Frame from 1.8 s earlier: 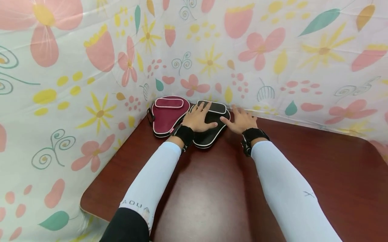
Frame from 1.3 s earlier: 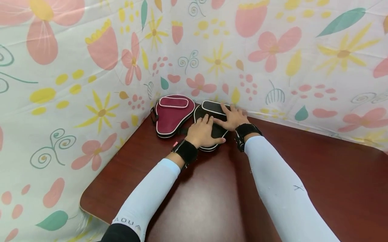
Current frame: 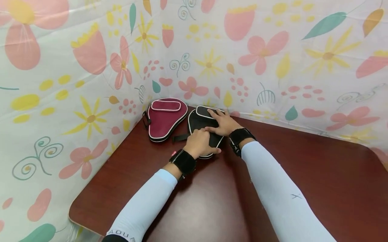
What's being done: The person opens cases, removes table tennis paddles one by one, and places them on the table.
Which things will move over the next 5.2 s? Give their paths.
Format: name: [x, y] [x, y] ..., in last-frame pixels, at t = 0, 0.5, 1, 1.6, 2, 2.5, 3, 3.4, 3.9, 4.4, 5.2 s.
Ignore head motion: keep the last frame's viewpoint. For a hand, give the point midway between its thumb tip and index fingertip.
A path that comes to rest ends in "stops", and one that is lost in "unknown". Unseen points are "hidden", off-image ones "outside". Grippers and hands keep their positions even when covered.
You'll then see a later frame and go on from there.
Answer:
black table tennis paddle case: [206, 130] [210, 137] [217, 144] [226, 155] [231, 162] [237, 171] [241, 181] [243, 184] [242, 183] [245, 185] [247, 188]
left hand: [221, 141] [228, 153] [236, 165] [246, 179] [254, 188] [261, 201] [266, 215] [267, 219] [267, 215] [273, 216] [269, 220]
right hand: [212, 119] [218, 125] [224, 133] [234, 143] [240, 149] unknown

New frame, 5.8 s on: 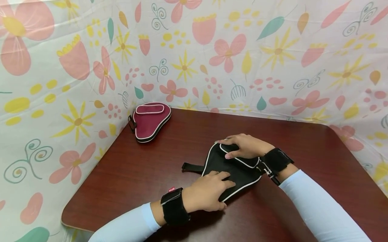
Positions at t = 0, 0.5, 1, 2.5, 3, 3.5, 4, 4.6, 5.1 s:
black table tennis paddle case: [229, 171] [227, 172] [222, 174] stops
left hand: [236, 196] [223, 193] [209, 188] [219, 183] stops
right hand: [227, 149] [232, 152] [232, 155] [245, 144] [241, 152] [240, 153] [244, 149] [244, 152] [249, 154]

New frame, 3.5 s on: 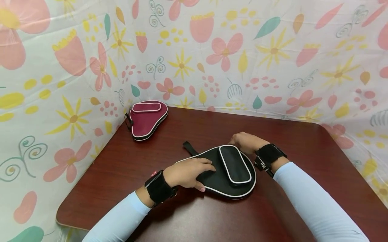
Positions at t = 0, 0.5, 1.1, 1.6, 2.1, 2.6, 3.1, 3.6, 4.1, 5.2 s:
right hand: [237, 151] [241, 147] [241, 150] [246, 151] [249, 154] [255, 159] [259, 163] [260, 168] [260, 167] [251, 152]

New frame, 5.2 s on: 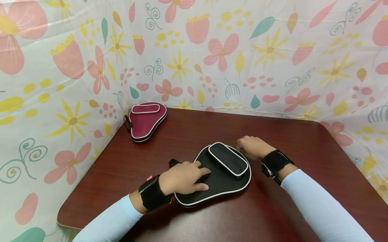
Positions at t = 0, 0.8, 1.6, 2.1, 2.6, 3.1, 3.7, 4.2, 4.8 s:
black table tennis paddle case: [216, 174] [221, 179] stops
left hand: [215, 181] [225, 191] [230, 199] stops
right hand: [249, 151] [241, 148] [240, 149] [242, 152] [248, 153] [251, 155] [254, 159] [260, 161] [261, 166]

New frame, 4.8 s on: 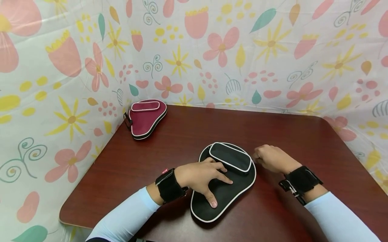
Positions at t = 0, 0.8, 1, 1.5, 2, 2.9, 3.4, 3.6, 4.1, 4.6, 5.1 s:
left hand: [231, 196] [230, 196] [230, 195] [231, 196] [238, 194] [240, 178] [233, 178] [234, 178] unknown
right hand: [262, 163] [266, 168] [266, 170] [263, 170] [254, 158] [244, 149] [241, 150] [242, 150] [246, 154] [249, 156] [257, 160]

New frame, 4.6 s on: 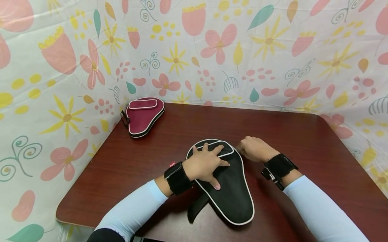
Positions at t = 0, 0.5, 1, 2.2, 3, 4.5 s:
right hand: [246, 154] [255, 158] [256, 164] [258, 174] [250, 169] [245, 161]

